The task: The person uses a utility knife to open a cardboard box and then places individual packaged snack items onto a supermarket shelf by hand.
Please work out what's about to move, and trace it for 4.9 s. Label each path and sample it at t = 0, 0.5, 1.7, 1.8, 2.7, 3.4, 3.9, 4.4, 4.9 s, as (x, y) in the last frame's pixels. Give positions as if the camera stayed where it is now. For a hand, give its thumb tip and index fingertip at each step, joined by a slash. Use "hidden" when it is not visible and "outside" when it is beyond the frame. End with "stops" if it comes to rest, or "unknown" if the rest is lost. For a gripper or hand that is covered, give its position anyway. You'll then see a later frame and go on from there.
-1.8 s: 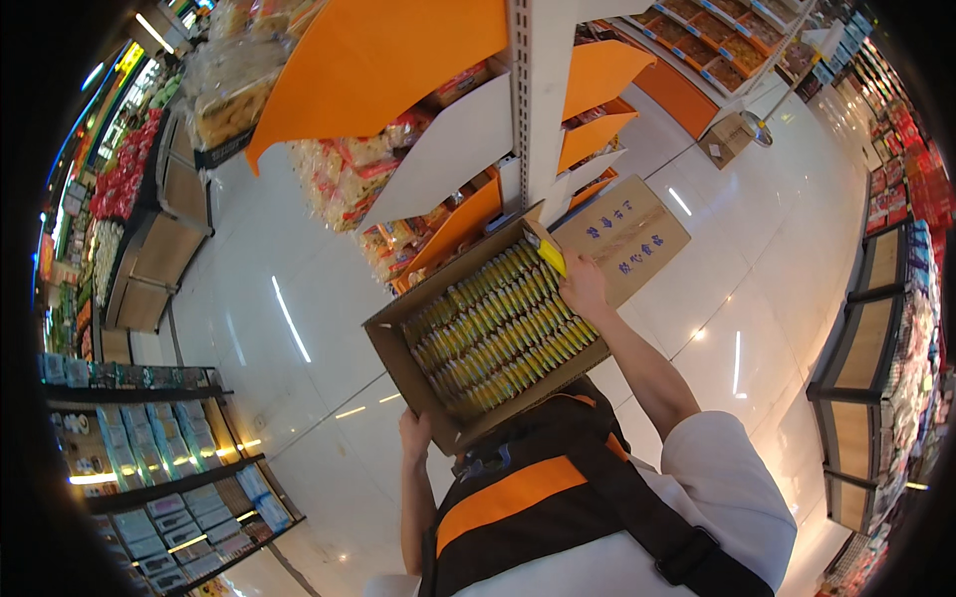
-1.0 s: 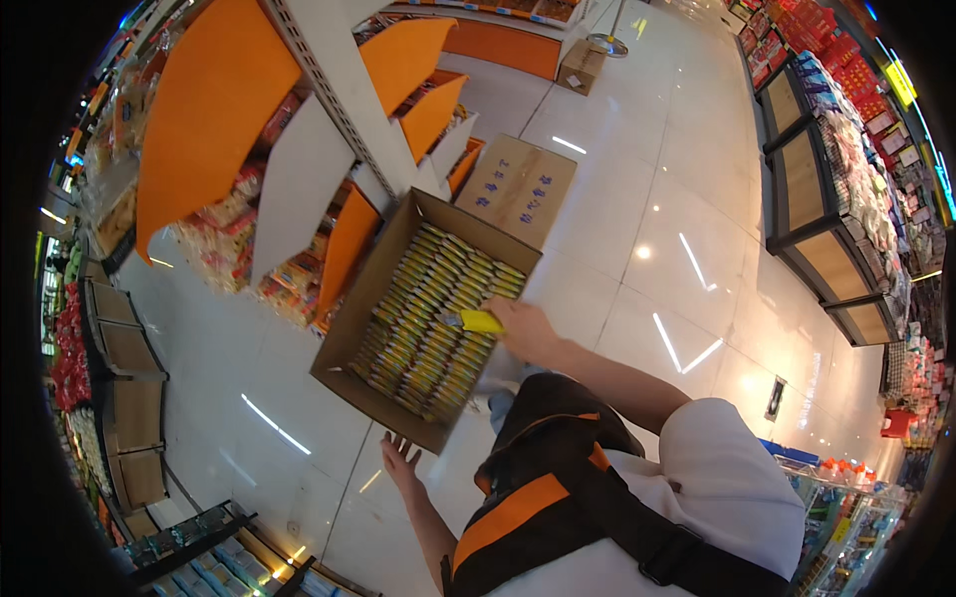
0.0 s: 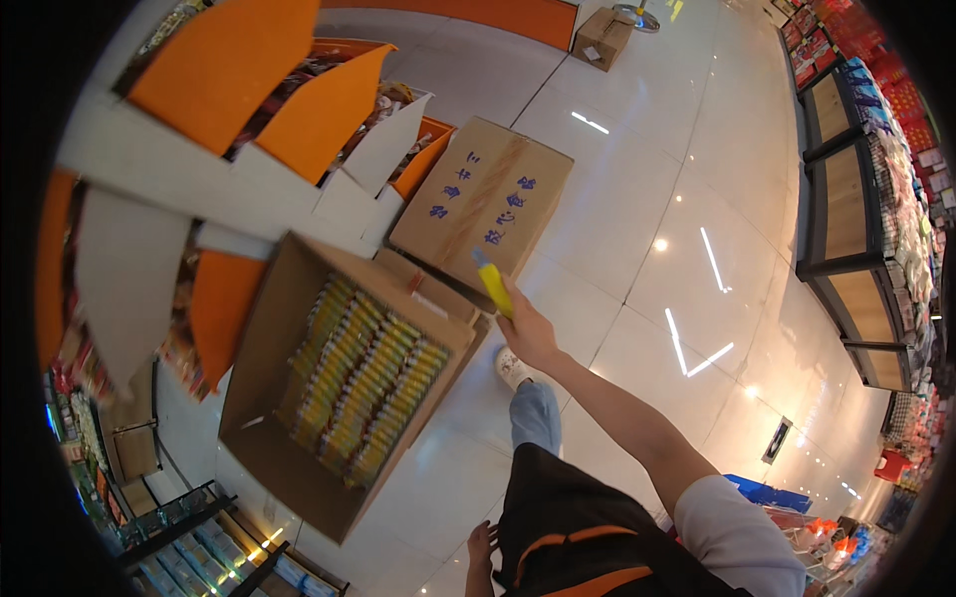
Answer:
yellow utility knife: (494, 285) (653, 321) (672, 412) (653, 460) outside outside outside hidden hidden
left hand: (483, 524)/(487, 521) (482, 507)/(484, 504) (574, 513)/(571, 505) (573, 530)/(569, 521) outside outside outside outside (316, 584)/(325, 577)
right hand: (500, 317)/(507, 275) (634, 322)/(650, 328) (705, 428)/(678, 434) (691, 472)/(662, 477) outside outside outside outside (330, 437)/(328, 418)

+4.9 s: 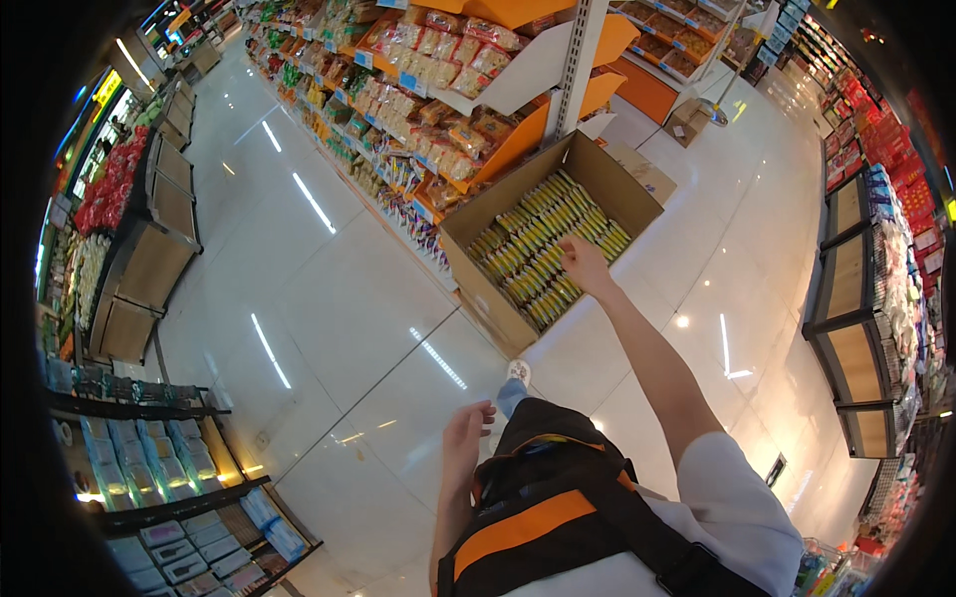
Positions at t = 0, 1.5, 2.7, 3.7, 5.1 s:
bunch of yellow snack packets: hidden (553, 275) (550, 266) (451, 258) (404, 324)
left hand: (477, 411)/(488, 404) (479, 261)/(488, 266) (460, 285)/(470, 285) (423, 259)/(449, 246) (371, 313)/(381, 307)
right hand: (560, 257)/(562, 245) (544, 291)/(559, 258) (543, 288)/(564, 245) (490, 247)/(513, 217) (575, 267)/(606, 238)

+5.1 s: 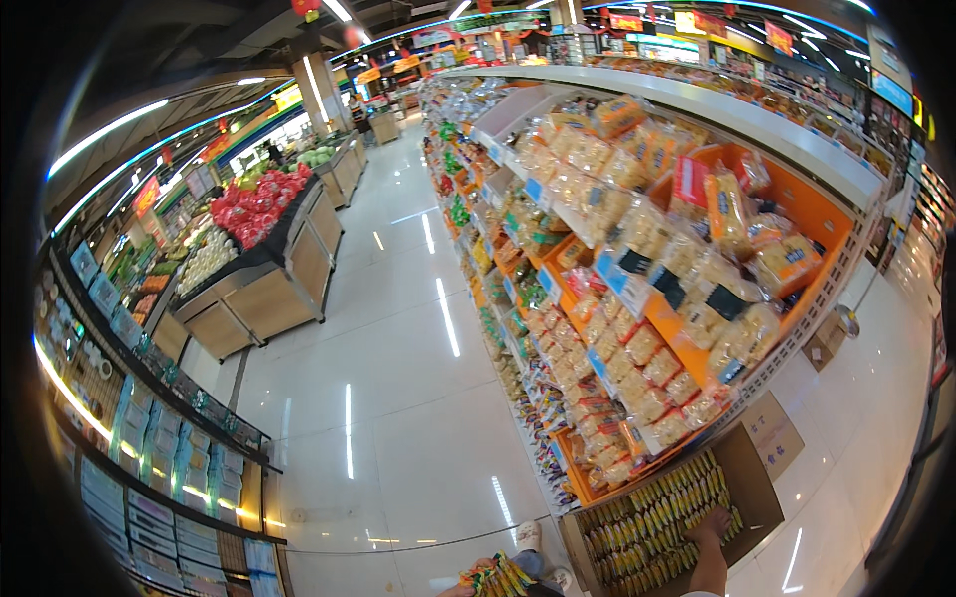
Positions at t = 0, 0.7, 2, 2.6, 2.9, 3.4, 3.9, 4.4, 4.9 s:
bunch of yellow snack packets: (500, 578) (446, 528) (378, 276) (443, 233) (454, 239) (450, 247) (453, 231) (455, 197) (445, 186)
bunch of yellow snack packets: (717, 522) (715, 524) (428, 112) (500, 113) (498, 112) (490, 113) (492, 118) (474, 107) (474, 107)
left hand: (474, 565)/(483, 547) (402, 499)/(418, 491) (356, 268)/(372, 266) (435, 217)/(443, 221) (443, 222)/(453, 235) (445, 229)/(452, 244) (444, 213)/(453, 222) (445, 183)/(470, 188) (430, 169)/(470, 179)
right hand: (681, 534)/(721, 508) (699, 532)/(745, 518) (452, 118)/(464, 118) (513, 135)/(552, 124) (508, 135)/(553, 125) (502, 134)/(544, 121) (513, 132)/(537, 133) (504, 122)/(525, 110) (422, 189)/(462, 165)

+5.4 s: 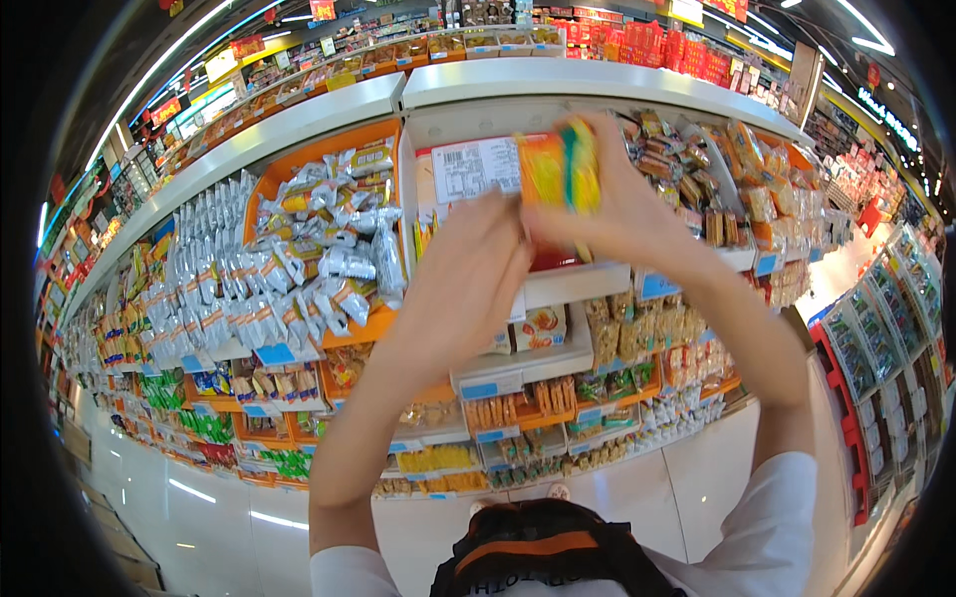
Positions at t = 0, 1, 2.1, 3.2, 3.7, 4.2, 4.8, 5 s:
bunch of yellow snack packets: (557, 167) (518, 175) (546, 218) (546, 238) (554, 228) (557, 232) stops
single yellow snack packet: hidden hidden (431, 188) (431, 188) (431, 188) (426, 171) (552, 155) (546, 160)
left hand: (525, 275)/(521, 232) (525, 243)/(482, 199) (524, 253)/(496, 192) (511, 244)/(509, 211) (541, 258)/(538, 235) (536, 253)/(538, 241) (548, 246)/(547, 234) (551, 243)/(550, 237)
right hand: (528, 228)/(561, 136) (489, 193)/(521, 132) (486, 146)/(494, 157) (553, 212)/(540, 209) (510, 174)/(498, 165) (420, 191)/(436, 168) (542, 146)/(547, 133) (539, 163)/(544, 151)

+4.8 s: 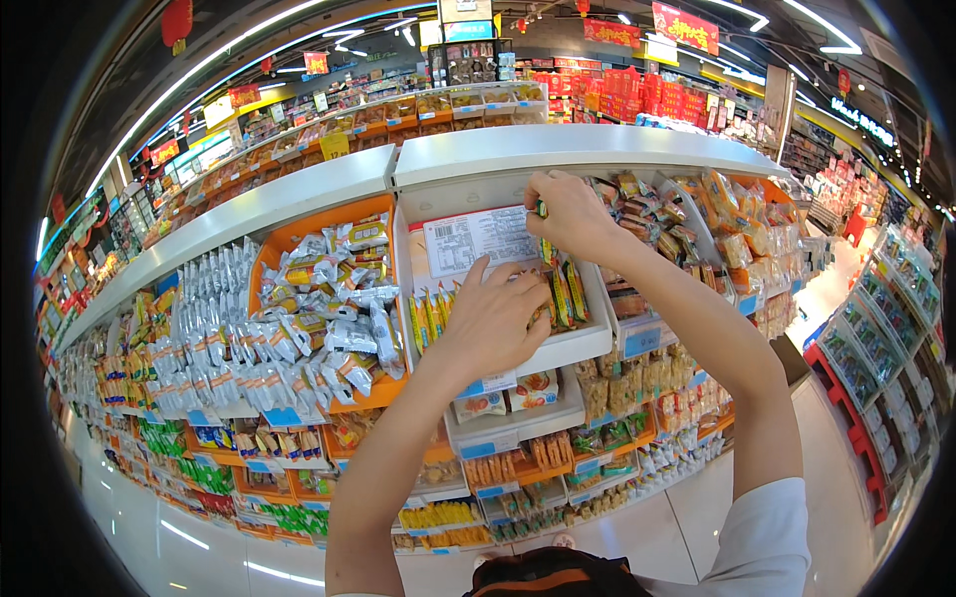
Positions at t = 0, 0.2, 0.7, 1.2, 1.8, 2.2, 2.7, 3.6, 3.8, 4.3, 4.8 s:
single yellow snack packet: (542, 227) (536, 231) (486, 234) (440, 239) (426, 266) stops
left hand: (541, 314)/(539, 302) (544, 311)/(543, 304) (541, 307)/(535, 304) (562, 430)/(571, 385) (441, 554)/(448, 540) (514, 556)/(521, 539) (673, 527)/(671, 519) (787, 410)/(780, 394) (788, 410)/(782, 395) (789, 403)/(780, 398) (787, 399)/(778, 395)
right hand: (532, 217)/(537, 204) (530, 233)/(535, 221) (526, 254)/(525, 245) (429, 231)/(438, 223) (435, 273)/(436, 258) (441, 262)/(434, 234) (733, 499)/(735, 485) (822, 382)/(822, 374) (787, 377)/(784, 367) (751, 413)/(737, 397) (748, 382)/(738, 366)

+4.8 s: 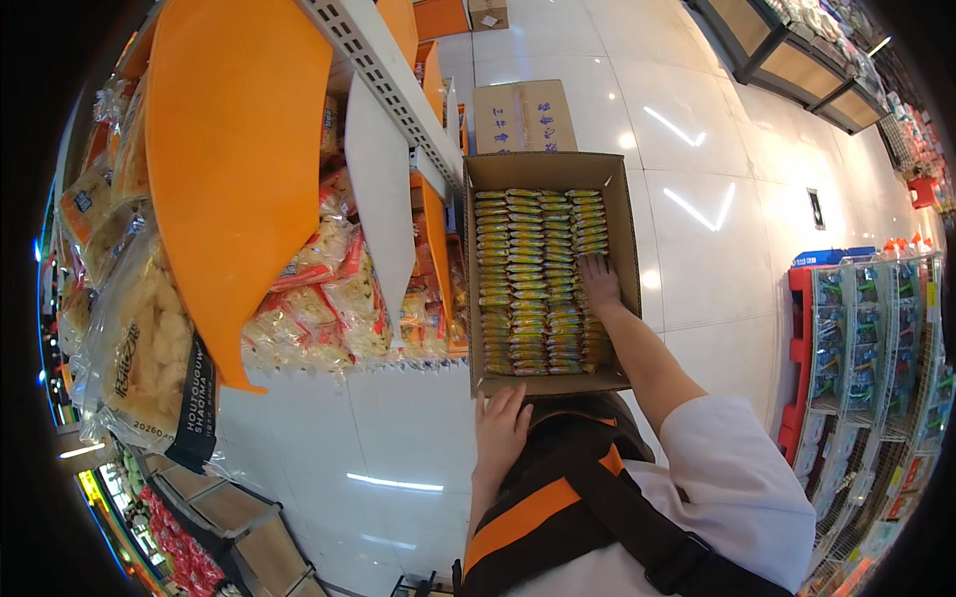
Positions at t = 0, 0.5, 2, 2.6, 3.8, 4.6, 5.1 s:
bunch of yellow snack packets: (593, 281) (593, 281) (570, 277) outside (120, 509) (73, 270) (83, 270)
left hand: (528, 406)/(521, 386) (528, 408)/(523, 387) (527, 403)/(523, 383) (481, 427)/(469, 389) (174, 497)/(160, 458) (106, 343)/(97, 313) (108, 350)/(101, 318)
right hand: (593, 290)/(584, 256) (597, 287)/(578, 258) (588, 304)/(573, 256) (521, 478)/(484, 401) (196, 493)/(167, 463) (74, 296)/(67, 244) (92, 272)/(89, 221)

